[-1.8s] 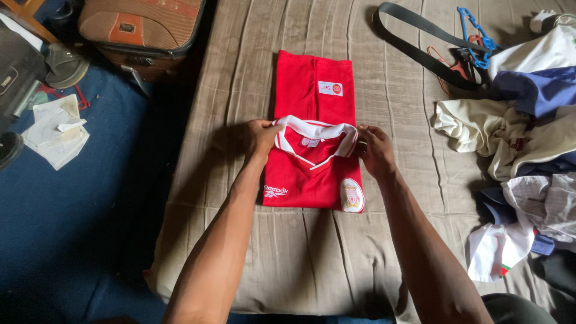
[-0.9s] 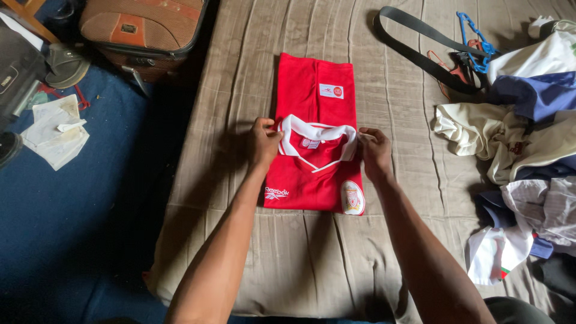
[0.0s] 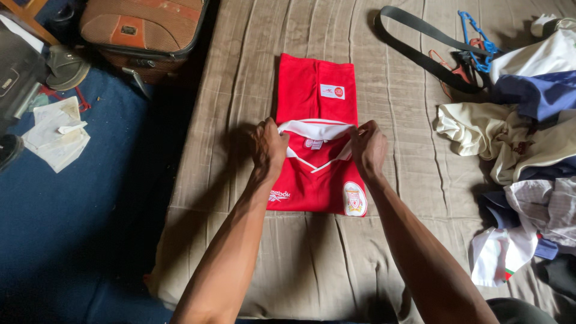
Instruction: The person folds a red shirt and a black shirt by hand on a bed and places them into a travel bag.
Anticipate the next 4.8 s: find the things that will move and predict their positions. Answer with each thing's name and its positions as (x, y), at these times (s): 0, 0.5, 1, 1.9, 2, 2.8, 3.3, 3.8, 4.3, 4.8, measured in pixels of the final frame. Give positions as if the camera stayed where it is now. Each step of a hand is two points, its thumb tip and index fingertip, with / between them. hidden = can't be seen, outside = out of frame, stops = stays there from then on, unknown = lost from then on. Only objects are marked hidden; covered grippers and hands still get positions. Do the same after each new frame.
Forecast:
red shirt with white collar: (316, 142) (316, 145) (317, 146) (311, 149) (311, 148) (312, 156) (310, 153) (312, 152) (312, 176) (320, 195)
left hand: (285, 134)/(274, 124) (268, 128)/(266, 126) (283, 133)/(276, 134) (306, 166)/(291, 141) (308, 171)/(297, 146) (276, 146)/(268, 141) (273, 140)/(269, 140) (273, 150)/(265, 143) (274, 211)/(273, 207) (284, 206)/(287, 200)
right hand: (352, 128)/(361, 132) (359, 131)/(367, 135) (353, 132)/(359, 135) (320, 163)/(338, 138) (315, 168)/(329, 140) (349, 151)/(344, 152) (354, 145)/(351, 149) (360, 156)/(364, 151) (352, 214)/(349, 214) (352, 208)/(348, 202)

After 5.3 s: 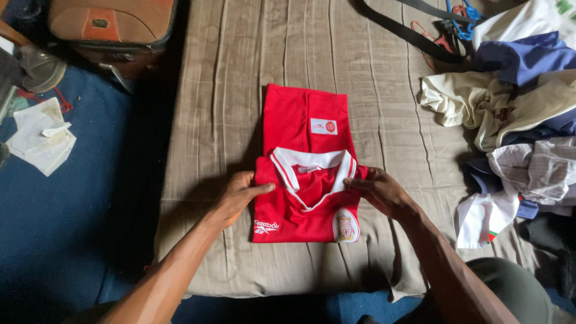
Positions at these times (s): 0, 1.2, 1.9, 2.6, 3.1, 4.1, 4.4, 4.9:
red shirt with white collar: (306, 169) (305, 162) (307, 146) (309, 132) (311, 140) (305, 166) stops
left hand: (273, 187)/(276, 183) (268, 143)/(267, 142) (271, 123)/(265, 121) (273, 132)/(260, 130) (281, 139)/(277, 137) (304, 162)/(293, 135) (305, 163)/(287, 134) (271, 149)/(249, 137)
right hand: (350, 181)/(344, 178) (347, 141)/(344, 140) (352, 124)/(346, 125) (352, 138)/(353, 142) (346, 142)/(345, 147) (308, 164)/(328, 140) (316, 163)/(335, 139) (360, 157)/(377, 144)

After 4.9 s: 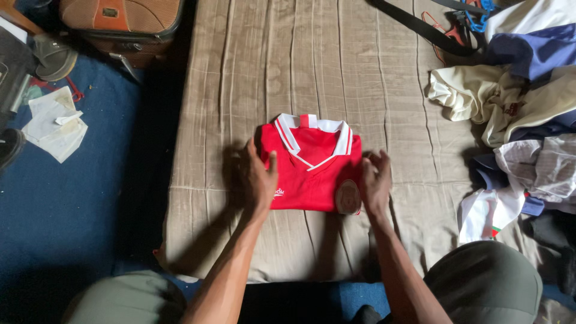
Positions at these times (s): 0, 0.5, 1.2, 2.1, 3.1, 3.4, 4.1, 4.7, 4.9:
left hand: (273, 149)/(250, 136) (279, 166)/(274, 163) (279, 163)/(273, 160) (278, 157)/(310, 152) unknown
right hand: (364, 157)/(382, 144) (346, 167)/(341, 168) (360, 159)/(352, 159) (318, 157)/(322, 156) unknown

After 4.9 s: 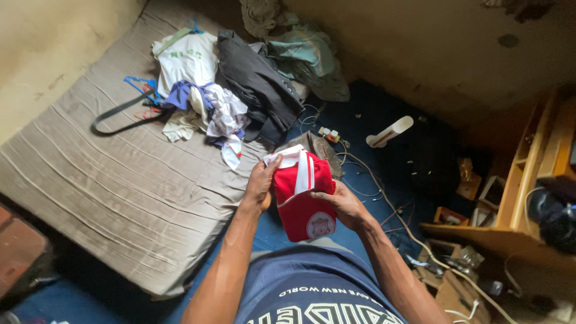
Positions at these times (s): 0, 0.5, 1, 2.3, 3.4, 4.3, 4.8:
red shirt with white collar: (304, 193) (322, 184) (334, 161) (369, 217) (323, 215) (331, 218) (323, 213)
brown patterned travel bag: (319, 151) (319, 151) (319, 151) (323, 140) (324, 153) (325, 153) (322, 162)
left hand: (279, 155)/(288, 155) (294, 151)/(309, 157) (330, 133)/(332, 123) (340, 165)/(334, 161) (322, 170)/(320, 170) (324, 170)/(323, 170) (326, 179)/(321, 175)
right hand: (312, 195)/(308, 184) (334, 158)/(328, 155) (353, 119)/(344, 119) (356, 163)/(352, 158) (324, 177)/(319, 175) (323, 179)/(320, 177) (330, 175)/(331, 167)

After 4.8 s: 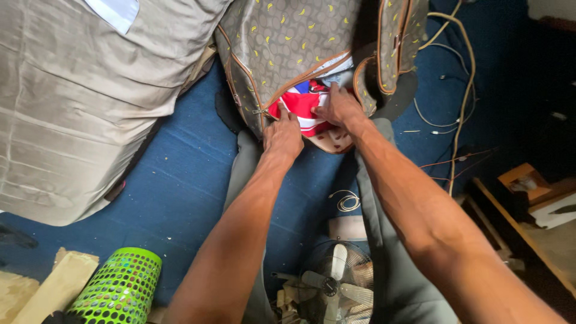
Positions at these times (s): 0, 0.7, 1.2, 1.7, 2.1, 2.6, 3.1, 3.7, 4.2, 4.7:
brown patterned travel bag: (317, 63) (321, 54) (188, 58) stops
left hand: (293, 138)/(289, 114) (298, 131)/(290, 113) outside/(243, 245) unknown
right hand: (316, 111)/(335, 83) (372, 112)/(370, 103) outside/(506, 286) unknown

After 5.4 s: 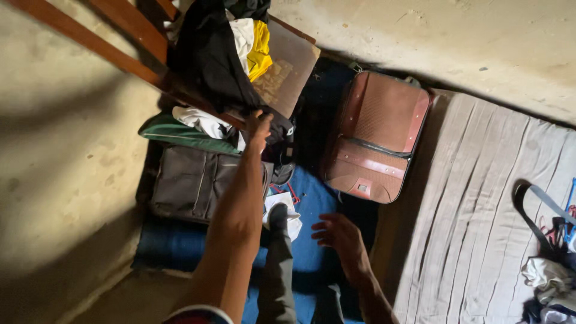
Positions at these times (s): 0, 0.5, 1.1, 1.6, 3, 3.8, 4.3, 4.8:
black shirt with white collar: (219, 67) (262, 135) (383, 303) (417, 320) outside outside outside outside
left hand: (271, 115)/(266, 114) (282, 209)/(283, 215) outside outside/(476, 312) outside outside outside outside
right hand: (330, 223)/(321, 218) (367, 258)/(348, 254) outside outside outside outside outside outside

